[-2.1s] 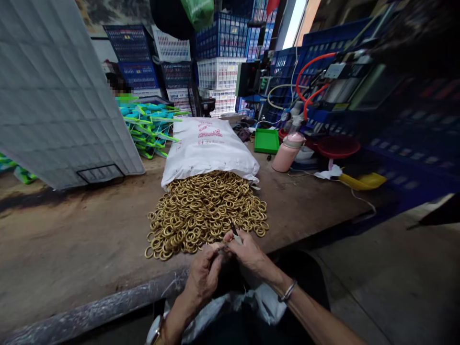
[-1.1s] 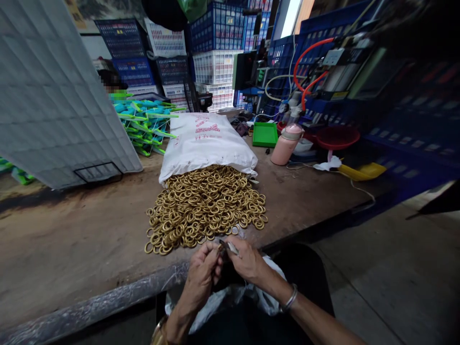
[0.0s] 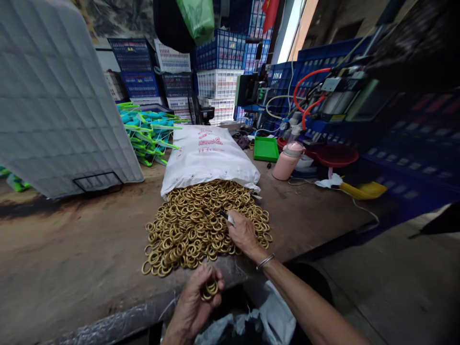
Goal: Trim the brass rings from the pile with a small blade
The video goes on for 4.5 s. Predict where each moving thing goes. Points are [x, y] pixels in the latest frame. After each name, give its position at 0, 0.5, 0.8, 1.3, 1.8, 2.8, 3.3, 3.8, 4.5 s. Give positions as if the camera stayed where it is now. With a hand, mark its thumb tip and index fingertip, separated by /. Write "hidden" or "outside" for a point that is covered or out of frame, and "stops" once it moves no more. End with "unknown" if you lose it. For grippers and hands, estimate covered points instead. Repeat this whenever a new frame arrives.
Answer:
small blade with white-wrapped handle: [228, 218] [235, 251] [234, 257] [234, 258] [229, 260] [224, 233] [221, 230] [232, 254] [230, 260]
handful of brass rings: [209, 289] hidden hidden hidden hidden [208, 300] [202, 294] [201, 277] hidden
brass ring: hidden [224, 263] [223, 272] [223, 276] [219, 268] hidden hidden hidden hidden
left hand: [211, 266]/[214, 273] [222, 274]/[224, 266] [222, 279]/[222, 272] [221, 276]/[223, 279] [220, 269]/[222, 281] [212, 272]/[216, 284] [204, 269]/[209, 274] [215, 266]/[214, 259] [217, 274]/[216, 279]
right hand: [231, 221]/[227, 221] [225, 257]/[228, 265] [226, 268]/[229, 276] [224, 266]/[225, 276] [220, 261]/[223, 273] [228, 238]/[222, 232] [229, 234]/[222, 231] [221, 259]/[225, 268] [220, 263]/[222, 272]

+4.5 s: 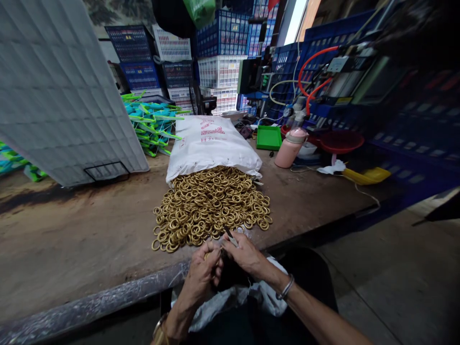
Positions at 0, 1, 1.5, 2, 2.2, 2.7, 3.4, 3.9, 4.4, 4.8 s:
small blade with white-wrapped handle: [231, 238] [235, 235] [239, 196] [241, 215] [237, 244] [231, 248] [225, 270] [239, 240] [242, 226] [243, 230]
brass ring: [221, 246] [225, 261] hidden hidden hidden hidden hidden hidden hidden hidden
brass ring: hidden hidden hidden hidden [228, 245] [222, 258] [214, 272] [225, 282] [222, 282] [220, 283]
left hand: [220, 247]/[219, 254] [223, 263]/[222, 271] unknown
right hand: [222, 240]/[224, 248] [242, 242]/[234, 237] [240, 198]/[241, 198] [243, 219]/[237, 215] [235, 245]/[229, 243] [225, 253]/[227, 260] [235, 279]/[224, 276] [247, 247]/[240, 241] [245, 230]/[244, 226] [245, 233]/[243, 228]

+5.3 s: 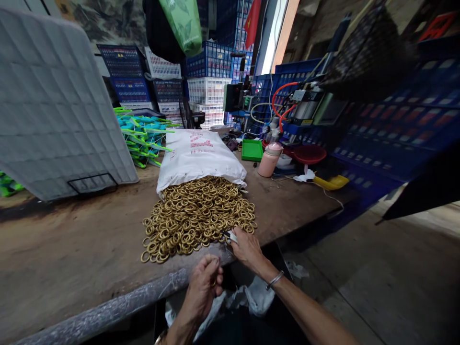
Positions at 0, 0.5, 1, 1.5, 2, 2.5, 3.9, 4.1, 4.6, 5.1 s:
small blade with white-wrapped handle: [232, 236] [229, 244] [228, 248] [238, 236] [249, 232] [242, 248] [238, 227] [234, 230] [228, 238] [230, 243]
brass ring: hidden [217, 250] [218, 251] [230, 245] [239, 237] [241, 241] hidden hidden hidden hidden
brass ring: hidden hidden hidden hidden hidden hidden [227, 236] [226, 241] [218, 243] [218, 245]
left hand: [219, 259]/[217, 262] [219, 254]/[220, 256] [221, 258]/[224, 261] [229, 245]/[232, 258] [239, 238]/[240, 250] [249, 241]/[249, 254] [225, 239]/[226, 232] [223, 242]/[228, 238] [220, 243]/[221, 250] [217, 243]/[218, 254]
right hand: [234, 240]/[233, 238] [221, 249]/[222, 254] [222, 246]/[221, 250] [231, 236]/[230, 247] [243, 233]/[239, 238] [256, 250]/[246, 243] [230, 233]/[230, 237] [226, 239]/[227, 242] [218, 238]/[225, 247] [224, 242]/[225, 250]

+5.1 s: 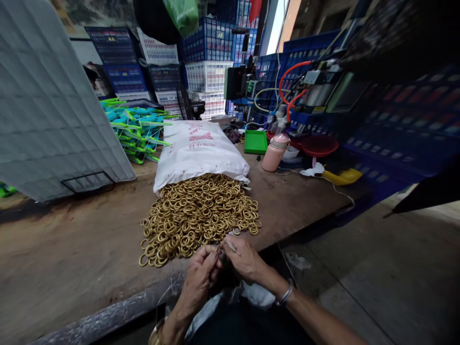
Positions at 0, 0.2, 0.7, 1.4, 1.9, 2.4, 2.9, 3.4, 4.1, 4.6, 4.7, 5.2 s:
small blade with white-wrapped handle: [231, 246] [224, 251] [234, 224] [235, 227] [228, 235] [227, 238] [221, 250] [228, 241] [214, 236] [228, 227] [227, 227] [221, 233]
handful of brass rings: hidden hidden [211, 273] [210, 267] hidden hidden hidden hidden [197, 273] hidden hidden hidden
left hand: [216, 250]/[218, 260] [219, 250]/[218, 262] [215, 249]/[219, 259] [214, 246]/[214, 250] [215, 244]/[216, 252] [215, 246]/[216, 256] [212, 246]/[212, 255] [214, 256]/[215, 266] [199, 251]/[204, 257] [208, 238]/[207, 236] [209, 241]/[208, 235] [213, 241]/[214, 245]
right hand: [225, 245]/[225, 254] [231, 257]/[223, 257] [236, 226]/[234, 225] [233, 229]/[232, 232] [219, 242]/[222, 251] [218, 241]/[220, 247] [227, 256]/[220, 256] [231, 246]/[226, 245] [218, 239]/[212, 237] [218, 228]/[223, 235] [218, 230]/[224, 236] [213, 233]/[218, 242]

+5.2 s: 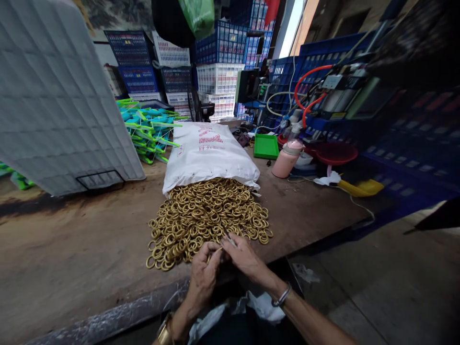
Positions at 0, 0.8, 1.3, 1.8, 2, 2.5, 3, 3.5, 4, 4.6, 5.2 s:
small blade with white-wrapped handle: [231, 241] [231, 250] [223, 253] [221, 234] [218, 232] [222, 224] [228, 232] [225, 238] [225, 239] [219, 248] [222, 229]
brass ring: hidden hidden hidden hidden hidden hidden [218, 240] [214, 243] [213, 247] [208, 246] hidden
left hand: [222, 249]/[223, 253] [215, 249]/[215, 254] [214, 251]/[214, 261] [208, 256]/[214, 265] [208, 258]/[211, 257] [207, 253]/[210, 259] [209, 240]/[211, 239] [213, 245]/[215, 250] [211, 245]/[211, 256] [208, 246]/[207, 256] [204, 252]/[206, 263]
right hand: [222, 240]/[227, 250] [227, 247]/[226, 255] [229, 258]/[222, 258] [225, 237]/[223, 234] [222, 234]/[222, 231] [224, 227]/[223, 227] [224, 234]/[220, 234] [214, 235]/[220, 246] [214, 237]/[220, 247] [224, 251]/[219, 255] [228, 233]/[222, 232]

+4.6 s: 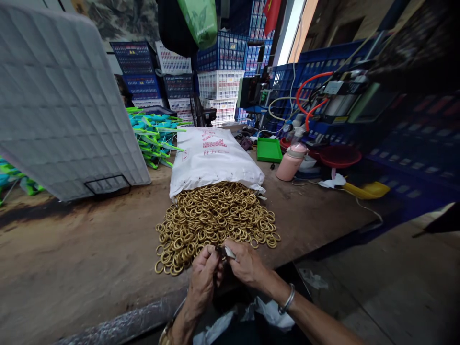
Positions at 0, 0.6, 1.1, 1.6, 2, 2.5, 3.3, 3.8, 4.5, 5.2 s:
small blade with white-wrapped handle: [228, 252] [230, 233] [213, 221] [234, 219] [237, 231] [235, 243] [236, 246] [226, 256] [243, 238] [232, 242]
handful of brass rings: hidden [211, 282] [206, 282] [209, 273] hidden hidden hidden hidden [214, 286] [211, 284]
brass ring: hidden hidden hidden hidden [228, 248] [225, 251] [222, 253] [217, 255] hidden hidden
left hand: [218, 250]/[217, 260] [214, 256]/[216, 267] [210, 259]/[215, 258] [211, 247]/[213, 255] [224, 256]/[231, 250] [223, 247]/[226, 254] [218, 251]/[219, 258] [217, 253]/[217, 262] [217, 261]/[221, 273] [214, 261]/[215, 267]
right hand: [233, 255]/[228, 259] [236, 237]/[229, 236] [218, 225]/[214, 225] [226, 223]/[229, 230] [227, 243]/[232, 246] [225, 242]/[230, 254] [226, 244]/[227, 256] [233, 262]/[225, 262] [247, 243]/[239, 242] [236, 246]/[231, 245]

